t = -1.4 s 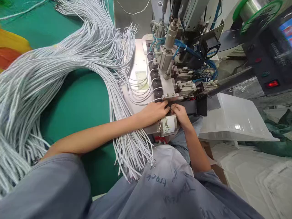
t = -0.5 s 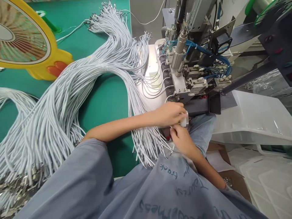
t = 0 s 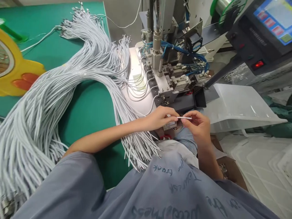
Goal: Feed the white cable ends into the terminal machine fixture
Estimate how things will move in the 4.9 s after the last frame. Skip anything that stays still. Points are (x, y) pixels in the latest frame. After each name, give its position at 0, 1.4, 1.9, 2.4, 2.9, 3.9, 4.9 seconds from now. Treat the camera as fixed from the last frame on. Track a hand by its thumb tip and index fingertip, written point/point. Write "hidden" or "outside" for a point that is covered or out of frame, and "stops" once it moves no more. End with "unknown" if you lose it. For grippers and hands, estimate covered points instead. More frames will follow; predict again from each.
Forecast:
white braided cable: (180, 117) (173, 109) (167, 101) (167, 102) (167, 102) (154, 89) (155, 97)
left hand: (180, 120)/(180, 120) (167, 110)/(165, 115) (160, 104)/(162, 107) (160, 106)/(164, 105) (160, 106)/(164, 105) (151, 103)/(152, 105) (180, 121)/(180, 120)
right hand: (181, 119)/(184, 119) (175, 111)/(173, 116) (174, 103)/(171, 103) (169, 101)/(169, 103) (169, 102)/(169, 104) (174, 109)/(172, 113) (178, 120)/(180, 119)

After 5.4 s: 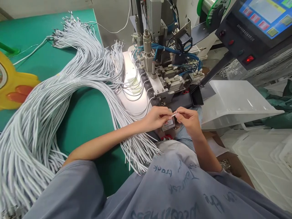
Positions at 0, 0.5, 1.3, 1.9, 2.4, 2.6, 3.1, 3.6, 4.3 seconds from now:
white braided cable: (173, 116) (172, 113) (168, 109) (163, 103) (163, 102) (163, 102) (162, 102) (160, 104) (148, 90)
left hand: (172, 116)/(175, 119) (168, 115)/(171, 118) (162, 111)/(164, 114) (156, 106)/(158, 107) (156, 107)/(161, 104) (156, 107)/(162, 104) (157, 107)/(161, 105) (151, 109)/(152, 112) (163, 107)/(161, 111)
right hand: (175, 114)/(173, 115) (173, 112)/(172, 116) (171, 109)/(173, 117) (170, 102)/(167, 102) (166, 102)/(166, 104) (165, 102)/(166, 104) (165, 101)/(165, 103) (164, 100)/(167, 105) (160, 128)/(157, 130)

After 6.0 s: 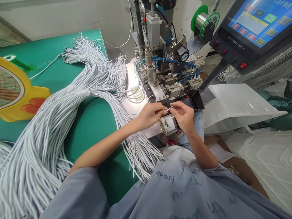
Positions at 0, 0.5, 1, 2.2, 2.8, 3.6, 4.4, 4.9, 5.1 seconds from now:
white braided cable: (168, 109) (167, 109) (169, 110) (166, 110) (165, 110) (163, 111) (163, 111) (157, 105) (153, 106)
left hand: (167, 111)/(167, 114) (166, 110)/(167, 112) (165, 111)/(165, 114) (157, 114)/(164, 111) (159, 113)/(164, 110) (154, 115)/(154, 119) (153, 116)/(154, 118) (154, 110)/(152, 112) (167, 120)/(164, 121)
right hand: (170, 109)/(169, 104) (170, 109)/(167, 111) (170, 110)/(167, 113) (167, 107)/(168, 110) (166, 108)/(167, 110) (167, 106)/(166, 108) (172, 104)/(172, 108) (152, 145)/(151, 149) (156, 142)/(153, 145)

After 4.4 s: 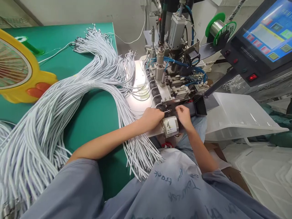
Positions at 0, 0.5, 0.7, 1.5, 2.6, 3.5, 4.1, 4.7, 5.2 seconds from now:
white braided cable: (167, 111) (161, 105) (157, 105) (157, 105) hidden hidden hidden hidden hidden
white braided cable: hidden (152, 141) (154, 141) (174, 115) (174, 114) (169, 111) (169, 110) (168, 111) (155, 97)
left hand: (156, 115)/(157, 118) (158, 110)/(155, 111) (170, 121)/(166, 122) (172, 115)/(174, 118) (169, 114)/(172, 117) (163, 113)/(163, 115) (161, 114)/(167, 112) (159, 114)/(162, 114) (154, 109)/(155, 109)
right hand: (176, 106)/(175, 110) (151, 144)/(149, 147) (156, 141)/(153, 144) (174, 114)/(174, 116) (175, 113)/(173, 115) (175, 109)/(172, 109) (171, 108)/(171, 111) (169, 107)/(172, 112) (167, 126)/(166, 130)

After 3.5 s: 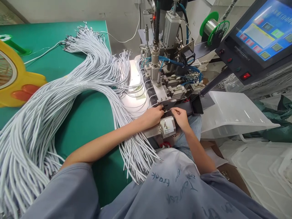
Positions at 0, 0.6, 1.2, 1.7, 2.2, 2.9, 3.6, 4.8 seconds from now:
white braided cable: (166, 111) (166, 111) (164, 112) (152, 98) (155, 105) (155, 105) (155, 105) hidden
white braided cable: hidden hidden hidden hidden (165, 138) (179, 123) (176, 121) (165, 110)
left hand: (159, 114)/(160, 116) (158, 115)/(163, 113) (156, 115)/(159, 115) (150, 110)/(152, 110) (176, 129)/(174, 131) (174, 123)/(177, 125) (173, 121)/(173, 124) (161, 113)/(160, 115)
right hand: (172, 109)/(169, 110) (168, 109)/(168, 112) (166, 108)/(169, 113) (164, 127)/(163, 132) (163, 135)/(165, 142) (179, 122)/(180, 120) (177, 120)/(175, 122) (170, 109)/(168, 110)

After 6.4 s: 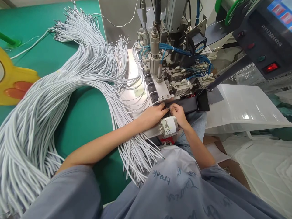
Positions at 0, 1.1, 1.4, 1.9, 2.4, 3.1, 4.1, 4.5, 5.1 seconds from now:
white braided cable: (168, 109) (162, 111) (159, 105) (155, 105) hidden hidden hidden hidden hidden
white braided cable: hidden hidden (153, 143) (174, 118) (173, 113) (171, 112) (167, 109) stops
left hand: (160, 114)/(165, 111) (154, 113)/(155, 116) (159, 111)/(160, 113) (172, 119)/(173, 120) (171, 115)/(174, 117) (169, 113)/(168, 117) (160, 112)/(162, 114) (161, 113)/(167, 110) (161, 113)/(166, 110)
right hand: (169, 106)/(171, 111) (180, 117)/(174, 123) (156, 146)/(157, 152) (176, 115)/(176, 116) (174, 113)/(172, 114) (174, 111)/(170, 117) (170, 108)/(170, 110) stops

